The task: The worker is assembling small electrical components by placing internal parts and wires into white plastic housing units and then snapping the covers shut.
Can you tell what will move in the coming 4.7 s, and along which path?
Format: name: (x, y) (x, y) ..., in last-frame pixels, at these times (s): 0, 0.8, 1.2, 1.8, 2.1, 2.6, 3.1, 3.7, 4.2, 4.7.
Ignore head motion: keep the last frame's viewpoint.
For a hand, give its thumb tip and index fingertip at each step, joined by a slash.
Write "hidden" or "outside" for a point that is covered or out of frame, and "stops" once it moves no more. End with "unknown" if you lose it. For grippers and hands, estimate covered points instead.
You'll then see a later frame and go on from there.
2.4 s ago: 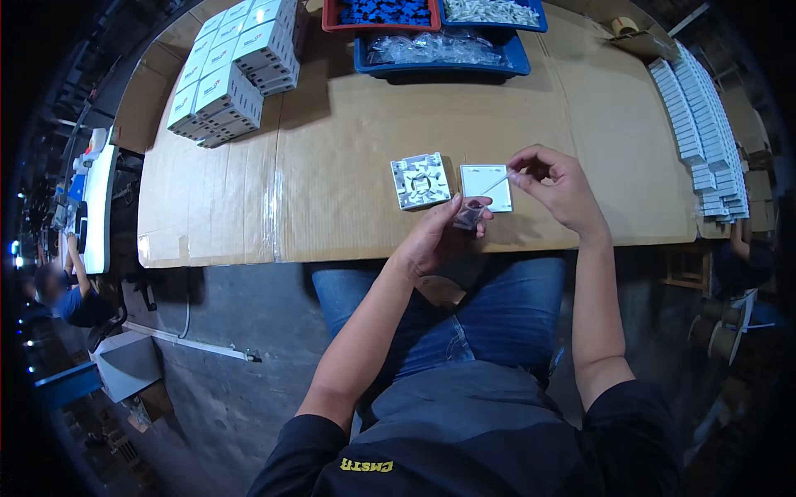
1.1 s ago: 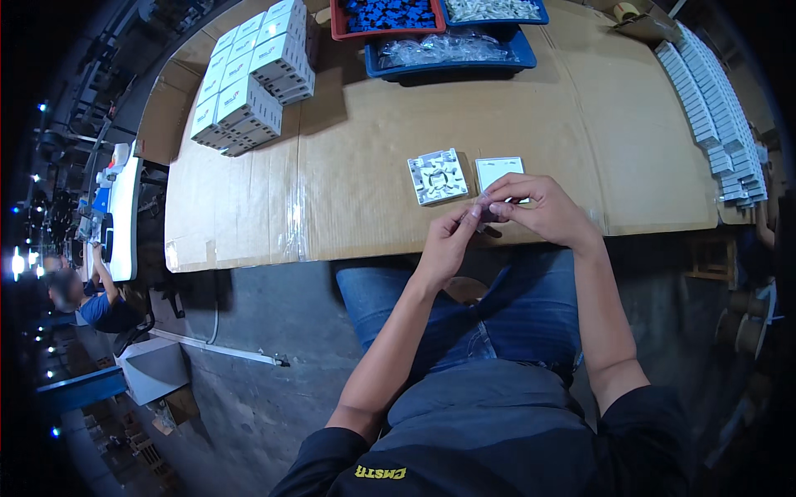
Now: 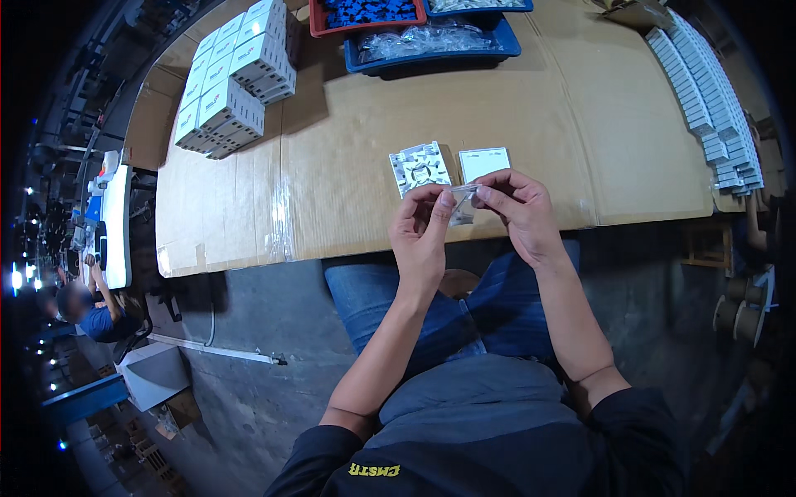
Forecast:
left hand: (447, 197)/(448, 191) (442, 198)/(440, 193) (448, 197)/(446, 190) (454, 204)/(448, 193) (455, 202)/(451, 195) (442, 200)/(464, 216) (451, 196)/(453, 190) (452, 199)/(452, 185) (461, 212)/(456, 190) (457, 214)/(452, 192)
right hand: (482, 193)/(478, 180) (474, 195)/(468, 189) (479, 191)/(475, 187) (468, 199)/(464, 193) (470, 198)/(466, 191) (481, 208)/(476, 200) (486, 203)/(480, 184) (481, 207)/(474, 174) (479, 203)/(472, 172) (474, 208)/(463, 185)

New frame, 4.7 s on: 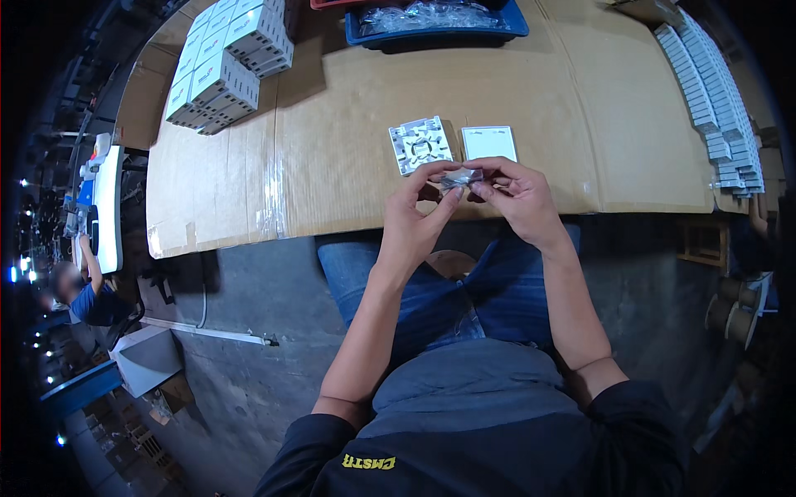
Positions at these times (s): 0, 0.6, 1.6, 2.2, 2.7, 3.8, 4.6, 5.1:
small clear plastic bag of parts: (458, 179) (450, 181) (424, 153) stops
left hand: (459, 192)/(453, 170) (446, 193)/(447, 176) (408, 157)/(409, 148) (419, 175)/(412, 159) (421, 182)/(419, 159) (439, 189)/(396, 135) (440, 187)/(400, 137) (431, 180)/(396, 131)
right hand: (476, 188)/(465, 164) (471, 179)/(459, 167) (445, 146)/(442, 141) (447, 151)/(447, 153) (461, 148)/(453, 140) outside outside outside

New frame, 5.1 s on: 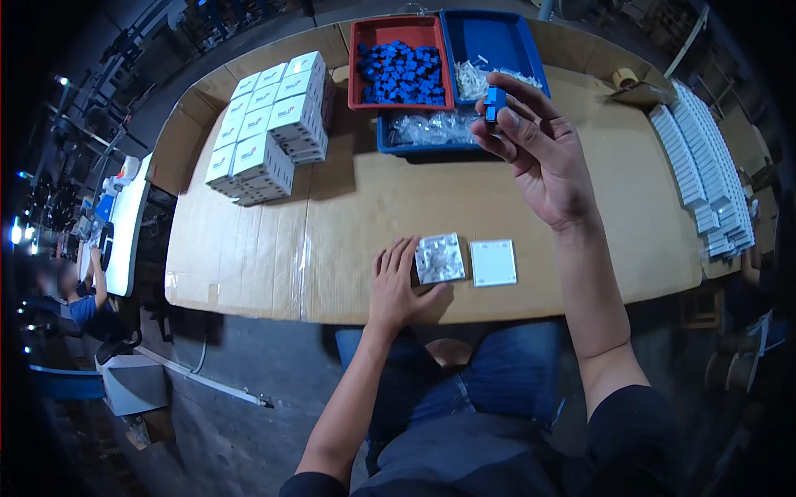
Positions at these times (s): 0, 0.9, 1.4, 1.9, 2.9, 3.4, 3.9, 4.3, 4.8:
white plastic housing base: (439, 258) (439, 258) (439, 258) (439, 258) (439, 258) (442, 259) (429, 265) (438, 292) (450, 299)
white square housing cover: (494, 262) (494, 262) (494, 262) (494, 262) (494, 262) (491, 263) (510, 255) (521, 269) (544, 285)
small clear plastic bag of parts: (439, 261) (439, 261) (439, 261) (439, 261) (439, 261) (439, 261) (431, 263) (436, 292) (447, 295)
small blue plastic connector: (494, 104) (449, 247) (427, 246) (422, 247) (421, 248) (425, 247) (410, 247) (461, 271) (479, 286)
left hand: (442, 285)/(415, 240) (441, 283)/(414, 237) (441, 284)/(413, 237) (442, 283)/(412, 236) (439, 283)/(412, 237) (443, 283)/(415, 235) (429, 280)/(405, 243) (406, 276)/(436, 249) (399, 278)/(447, 261)
right hand: (513, 118)/(495, 77) (450, 258)/(447, 236) (432, 255)/(427, 240) (431, 255)/(428, 243) (432, 261)/(428, 247) (507, 280)/(496, 248) (522, 260)/(521, 247) (538, 268)/(532, 241) (563, 327)/(528, 238)

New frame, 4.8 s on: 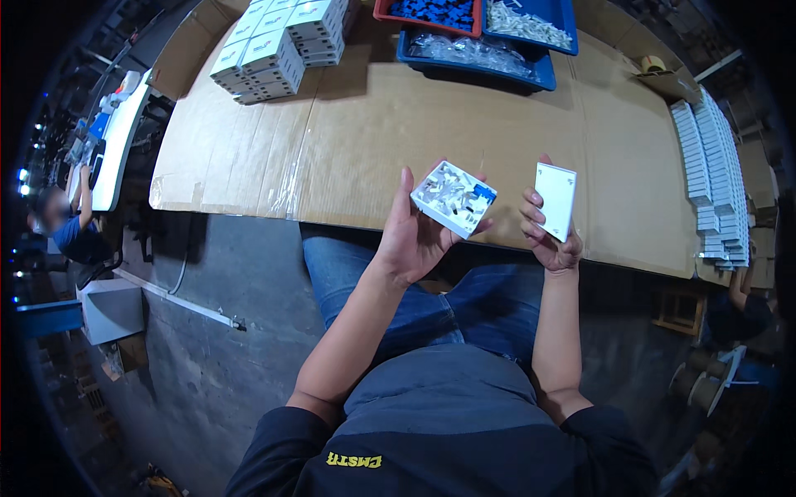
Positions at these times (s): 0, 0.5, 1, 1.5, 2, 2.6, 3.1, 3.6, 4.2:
white plastic housing base: (453, 199) (473, 196) (458, 204) (466, 205) (467, 205) (458, 209) (459, 210) stops
white square housing cover: (555, 200) (559, 170) (540, 167) (553, 165) (498, 175) (465, 187) (460, 190) (462, 192) (461, 199)
small clear plastic bag of parts: (449, 196) (470, 194) (455, 201) (463, 202) (468, 203) (459, 209) hidden hidden hidden
small blue plastic connector: (484, 194) (498, 205) (477, 227) (485, 225) (489, 225) (484, 228) (483, 226) (480, 228) hidden
left hand: (401, 171)/(453, 163) (425, 158)/(477, 159) (420, 166)/(477, 167) (432, 171)/(482, 181) (432, 173)/(480, 181) (426, 175)/(472, 184) (431, 177)/(473, 180) (433, 180)/(473, 184) (431, 182)/(464, 190)
right hand: (568, 251)/(538, 161) (565, 189)/(537, 187) (538, 192)/(528, 173) (589, 168)/(535, 141) (508, 173)/(476, 156) (467, 196)/(451, 176) (465, 192)/(445, 176) (464, 197)/(447, 181) (460, 215)/(449, 184)

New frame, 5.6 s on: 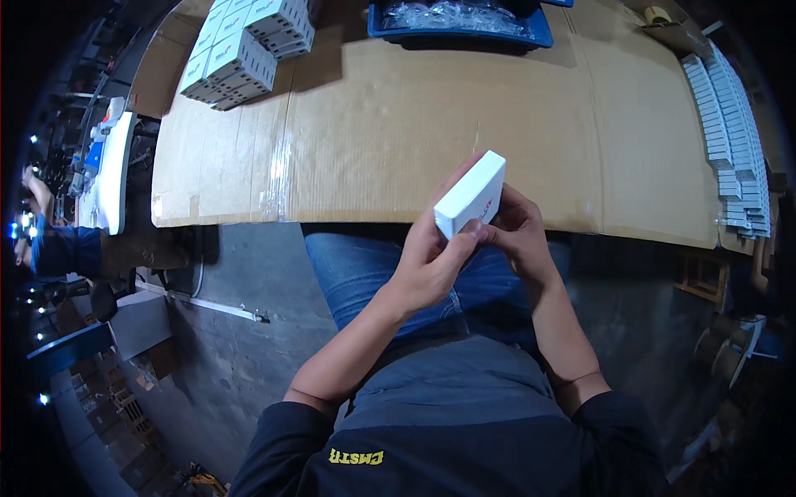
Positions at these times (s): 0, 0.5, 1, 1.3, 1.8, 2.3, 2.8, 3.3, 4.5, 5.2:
white plastic housing base: (466, 193) (476, 204) (435, 183) (466, 211) (473, 220) (480, 216) (474, 218) (469, 219) (471, 214) (476, 221)
white square housing cover: (479, 204) (476, 218) (451, 205) (468, 225) (472, 234) (479, 230) (473, 232) (469, 233) (472, 226) (464, 217)
left hand: (478, 228)/(473, 171) (468, 227)/(466, 195) (428, 203)/(424, 175) (463, 235)/(455, 185) (466, 244)/(463, 205) (471, 240)/(464, 191) (456, 238)/(459, 207) (454, 241)/(455, 207) (458, 235)/(455, 207) (444, 210)/(469, 214)
right hand: (474, 234)/(473, 191) (487, 229)/(492, 193) (475, 221)/(481, 187) (481, 236)/(482, 203) (480, 245)/(487, 207) (487, 237)/(494, 206) (481, 246)/(487, 207) (478, 242)/(483, 210) (469, 229)/(470, 202) (493, 199)/(493, 160)

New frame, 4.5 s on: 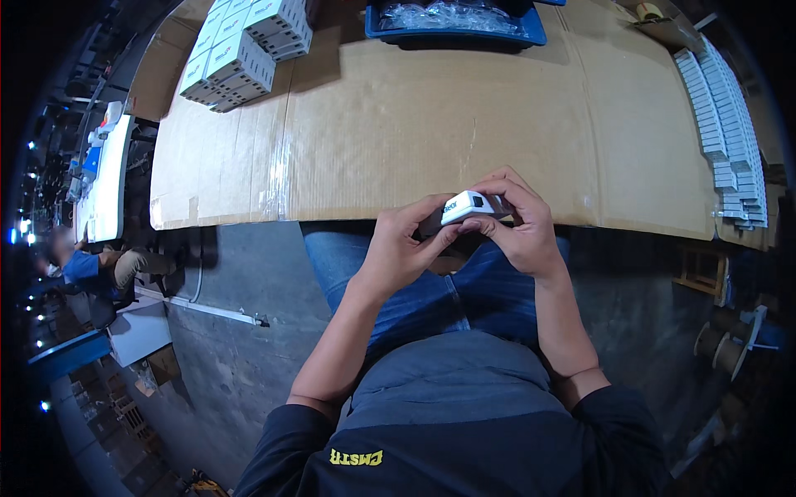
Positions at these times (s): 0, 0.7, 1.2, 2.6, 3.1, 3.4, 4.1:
white plastic housing base: (470, 204) (476, 211) (547, 203) (718, 176) (715, 163) stops
white square housing cover: (471, 216) (464, 207) (539, 197) (719, 172) (714, 159) stops
left hand: (457, 228)/(454, 201) (443, 203)/(467, 207) (518, 234)/(504, 194) (537, 193)/(542, 176) (533, 196)/(538, 183) (536, 198)/(541, 186) (552, 196)/(558, 184)
right hand: (468, 221)/(469, 194) (491, 191)/(491, 152) (502, 240)/(557, 161) (704, 163)/(721, 182) (703, 154)/(713, 166) (703, 157)/(713, 169) (698, 164)/(703, 162)

